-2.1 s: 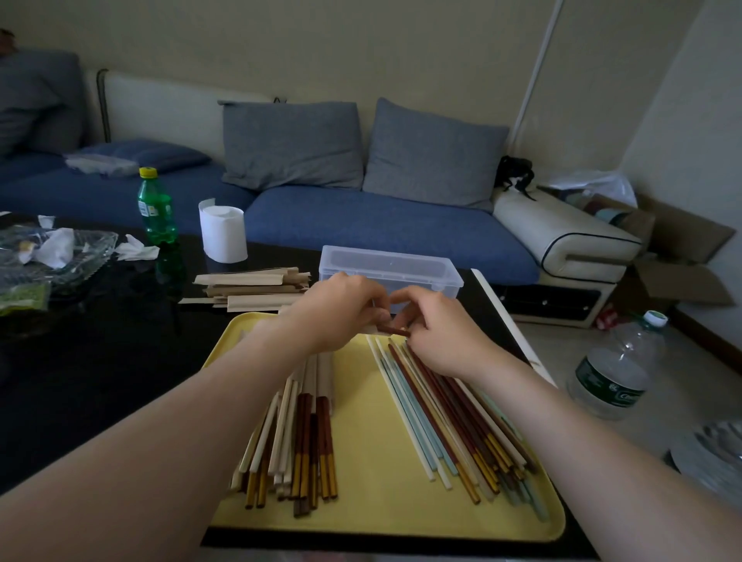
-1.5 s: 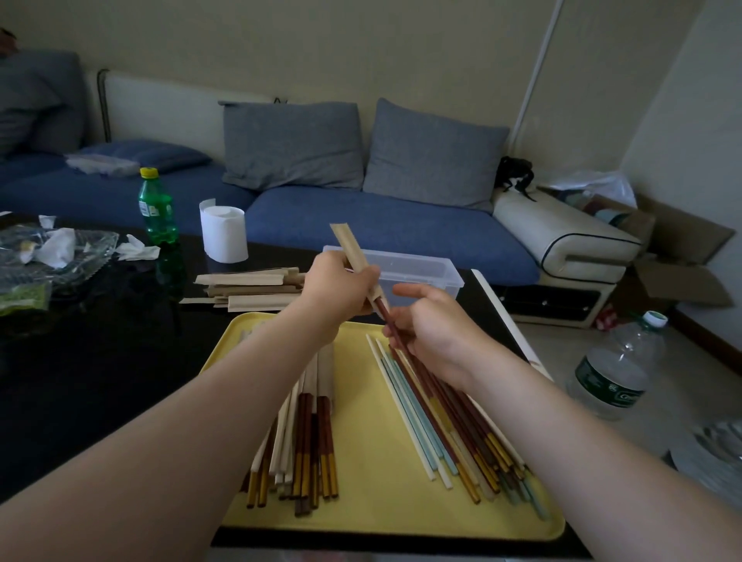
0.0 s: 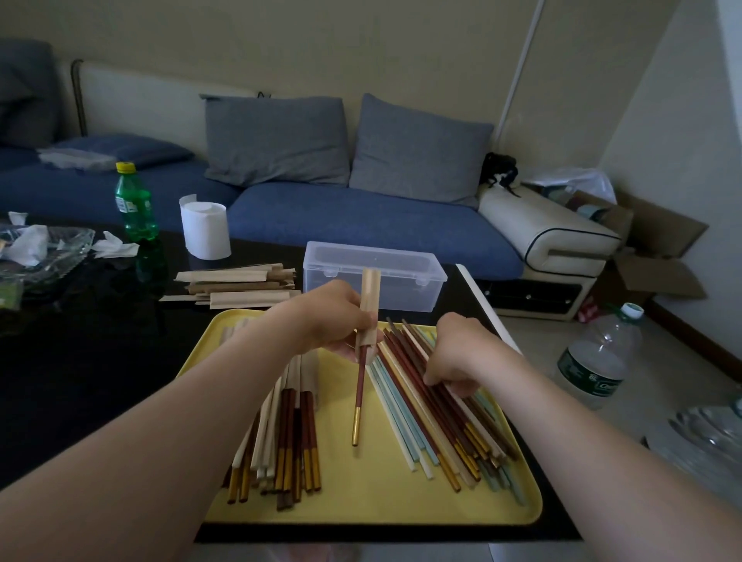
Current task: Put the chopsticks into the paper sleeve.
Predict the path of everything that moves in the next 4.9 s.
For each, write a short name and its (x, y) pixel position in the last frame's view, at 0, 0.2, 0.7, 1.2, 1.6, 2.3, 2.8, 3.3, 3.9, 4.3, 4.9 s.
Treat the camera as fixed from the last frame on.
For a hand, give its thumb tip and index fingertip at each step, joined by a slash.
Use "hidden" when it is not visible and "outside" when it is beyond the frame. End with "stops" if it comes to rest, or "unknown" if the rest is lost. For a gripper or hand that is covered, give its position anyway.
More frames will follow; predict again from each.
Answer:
brown paper sleeve: (369, 307) (369, 308) (366, 310) (358, 304) (337, 275) (345, 281) (356, 294) (279, 319) (249, 354) stops
red chopstick with gold end: (359, 392) (357, 393) (352, 395) (354, 386) (355, 352) (365, 358) (352, 374) (262, 398) (223, 423) stops
red chopstick with gold end: hidden hidden (425, 398) (419, 388) (391, 381) (378, 378) (360, 374) (270, 397) (232, 425) stops
brown paper sleeve: hidden hidden hidden hidden hidden (248, 299) hidden hidden hidden hidden (296, 274)
left hand: (379, 318)/(374, 324) (378, 318)/(376, 324) (373, 322)/(369, 326) (367, 313)/(363, 317) (344, 284)/(338, 287) (355, 291)/(355, 294) (362, 304)/(359, 316) (258, 293)/(249, 277) (259, 305)/(264, 293) (259, 308)/(264, 294) (282, 285)/(290, 263)
right hand: (431, 374)/(437, 349) (420, 378)/(430, 351) (411, 379)/(418, 352) (389, 360)/(407, 354) (382, 367)/(385, 380) (374, 368)/(376, 340) (352, 324)/(358, 324) (277, 349)/(281, 359) (271, 322)/(281, 344) (297, 313)/(308, 331) (340, 323)/(341, 332)

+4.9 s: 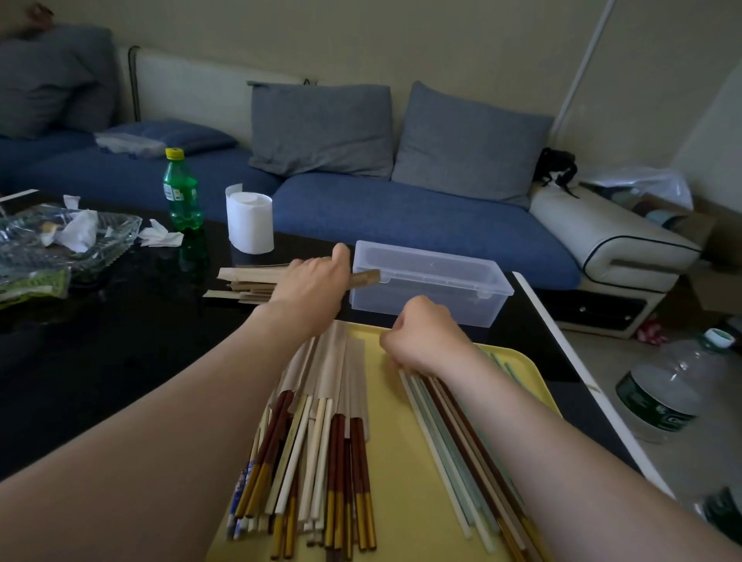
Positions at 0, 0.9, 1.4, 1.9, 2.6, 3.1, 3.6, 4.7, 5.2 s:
brown paper sleeve: (350, 280) (395, 317) (396, 316) (401, 324) (416, 298) (397, 298) (403, 327) (385, 315) (378, 295)
pale wooden chopstick: hidden (454, 383) (489, 407) (486, 416) (458, 406) (443, 411) (405, 405) (388, 391) (389, 380)
cream chopstick: (474, 488) (474, 488) (474, 488) (474, 488) (474, 488) (474, 488) (474, 488) (453, 421) (453, 463)
left hand: (331, 290)/(341, 266) (385, 328)/(384, 305) (371, 315)/(389, 305) (382, 318)/(404, 309) (411, 294)/(411, 289) (401, 300)/(397, 284) (403, 329)/(401, 316) (384, 316)/(393, 308) (378, 306)/(389, 292)
right hand: (393, 337)/(394, 347) (444, 329)/(450, 358) (454, 380)/(481, 396) (443, 367)/(449, 387) (429, 330)/(427, 331) (429, 391)/(427, 353) (447, 403)/(447, 411) (429, 385)/(446, 396) (432, 429)/(432, 419)

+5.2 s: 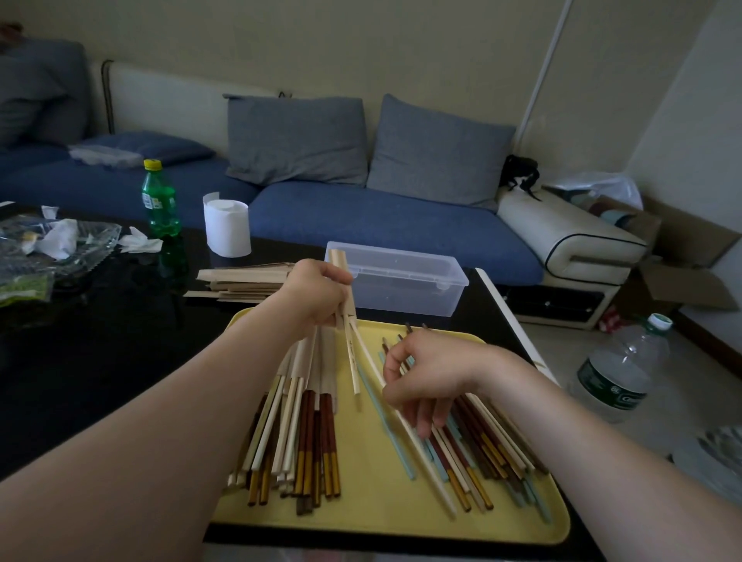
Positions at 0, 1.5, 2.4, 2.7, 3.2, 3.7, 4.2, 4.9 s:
brown paper sleeve: (343, 286) (327, 362) stops
pale wooden chopstick: (352, 358) (323, 433) stops
cream chopstick: (399, 414) (330, 433) stops
brown paper sleeve: hidden hidden hidden hidden (348, 295) (346, 302) (345, 308) (363, 305)
light blue chopstick: (386, 422) (386, 422) (386, 422) (386, 422) (383, 420) (406, 405) (398, 406) (391, 379)
left hand: (344, 297)/(353, 284) (295, 306)/(289, 277) (274, 303)/(275, 284) (280, 290)/(286, 274) (357, 307)/(351, 293) (374, 300)/(373, 314) (364, 280)/(358, 278) (371, 298)/(367, 290)
right hand: (390, 397)/(391, 391) (330, 381)/(349, 383) (329, 311)/(336, 328) (336, 315)/(345, 330) (380, 409)/(392, 405) (407, 365)/(416, 367) (386, 377)/(386, 383) (370, 339)/(383, 329)

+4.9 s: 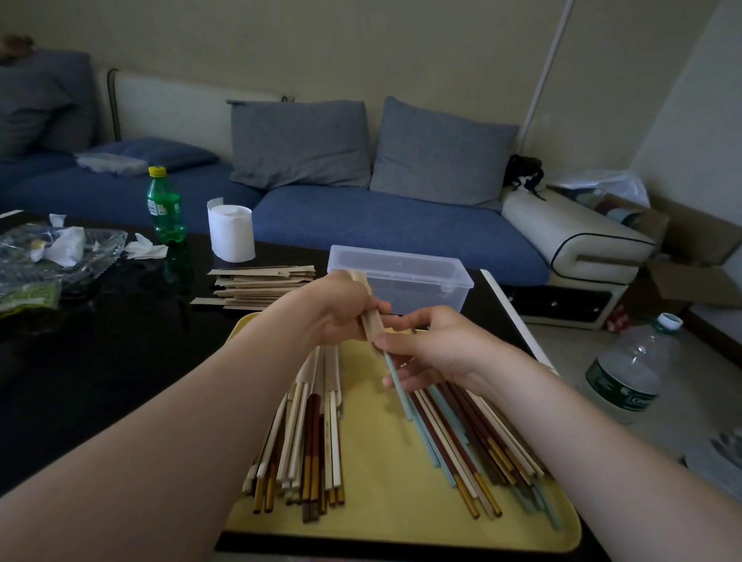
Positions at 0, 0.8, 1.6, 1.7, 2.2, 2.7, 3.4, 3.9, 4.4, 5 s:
brown paper sleeve: (368, 308) (364, 322) (355, 301) (354, 294) (373, 300) (382, 318) (379, 377) (385, 385) stops
light blue chopstick: (397, 384) (373, 365) (364, 353) (364, 345) (371, 354) (380, 372) (396, 435) stops
light blue chopstick: (423, 435) (413, 412) (392, 378) (397, 393) (378, 378) (386, 372) (402, 433) stops
left hand: (375, 302)/(371, 293) (374, 315)/(360, 314) (358, 310)/(357, 301) (359, 304)/(357, 295) (375, 305)/(379, 302) (385, 322)/(384, 328) (301, 300)/(293, 285) (290, 311)/(293, 287) (285, 306)/(285, 284) (287, 304)/(286, 284)
right hand: (374, 343)/(388, 333) (409, 395)/(416, 392) (382, 372)/(396, 382) (389, 386)/(397, 392) (377, 355)/(380, 362) (377, 374)/(381, 362) (385, 390)/(400, 385) (350, 331)/(356, 321) (340, 326)/(353, 325) (344, 328)/(354, 328)

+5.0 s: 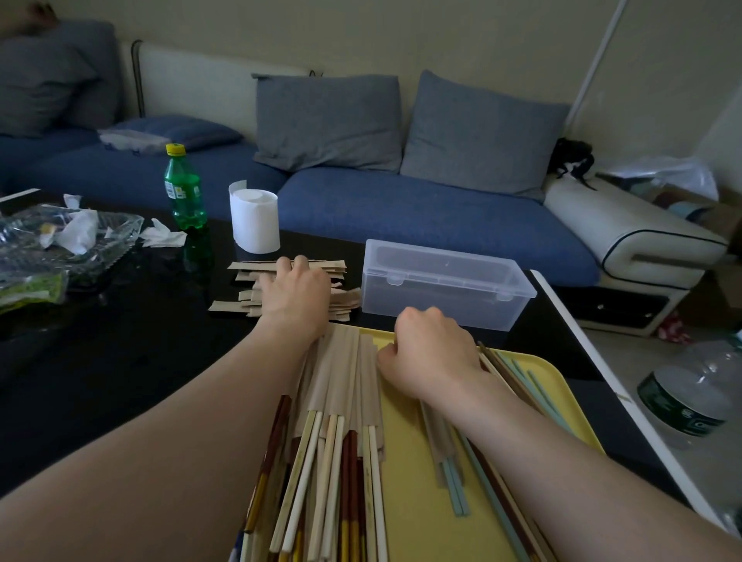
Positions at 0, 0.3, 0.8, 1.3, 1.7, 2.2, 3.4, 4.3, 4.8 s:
brown paper sleeve: (342, 298) (345, 283) (399, 283) (449, 355) (442, 326) (444, 327) (426, 290) (431, 310) (424, 299)
dark brown wooden chopstick: hidden hidden hidden hidden (502, 344) (504, 369) (510, 364) (442, 416) (426, 409)
left hand: (315, 307)/(314, 283) (318, 289)/(318, 274) (389, 286)/(377, 287) (464, 359)/(461, 371) (449, 351)/(441, 334) (445, 347)/(438, 335) (452, 285)/(430, 313) (444, 316)/(431, 315) (436, 312)/(432, 311)
right hand: (383, 342)/(396, 345) (386, 341)/(401, 347) (506, 393)/(509, 379) (494, 417)/(499, 385) (513, 358)/(531, 386) (519, 383)/(532, 408) (518, 361)/(492, 377) (542, 417)/(546, 393) (493, 371)/(501, 394)

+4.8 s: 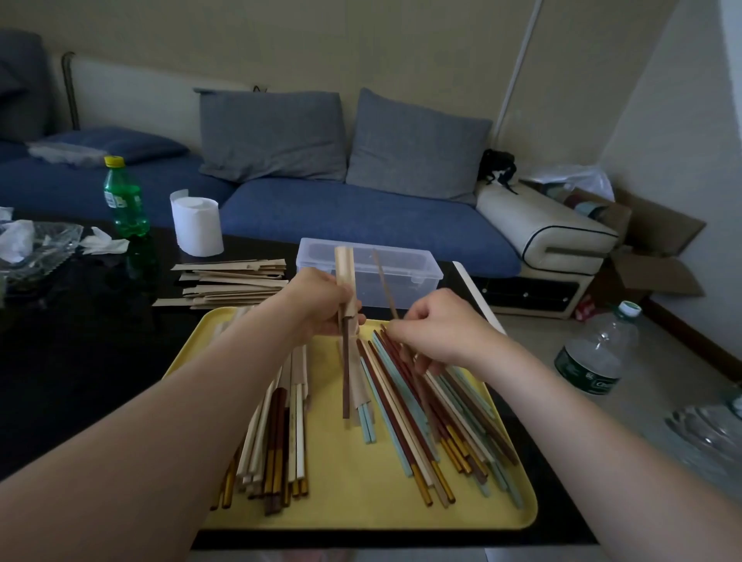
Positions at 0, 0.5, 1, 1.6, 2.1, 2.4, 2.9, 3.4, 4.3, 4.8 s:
brown paper sleeve: (345, 283) (332, 268) (337, 277) (287, 322) (238, 339) (228, 349) (228, 349) hidden hidden hidden
dark brown wooden chopstick: (345, 369) (353, 349) (369, 366) (295, 412) (223, 423) (206, 433) (206, 433) (206, 433) hidden hidden
dark brown wooden chopstick: (403, 342) (400, 393) (380, 374) (301, 412) (230, 423) (215, 431) (215, 431) (215, 431) hidden hidden
brown paper sleeve: hidden hidden hidden hidden hidden (262, 290) (264, 272) (293, 288) (341, 314) (342, 327)
left hand: (351, 290)/(351, 292) (341, 276)/(338, 279) (351, 293)/(349, 297) (258, 270)/(244, 272) (226, 306)/(228, 287) (216, 304)/(228, 291) (233, 277)/(229, 269) (262, 288)/(258, 278) (351, 293)/(352, 298) (346, 316)/(357, 323)
right hand: (392, 330)/(400, 347) (388, 373)/(387, 384) (379, 368)/(382, 342) (278, 370)/(288, 365) (229, 361)/(246, 376) (257, 314)/(268, 347) (324, 312)/(332, 340) (354, 322)/(355, 342) (355, 387)/(365, 398) (388, 392)/(393, 375)

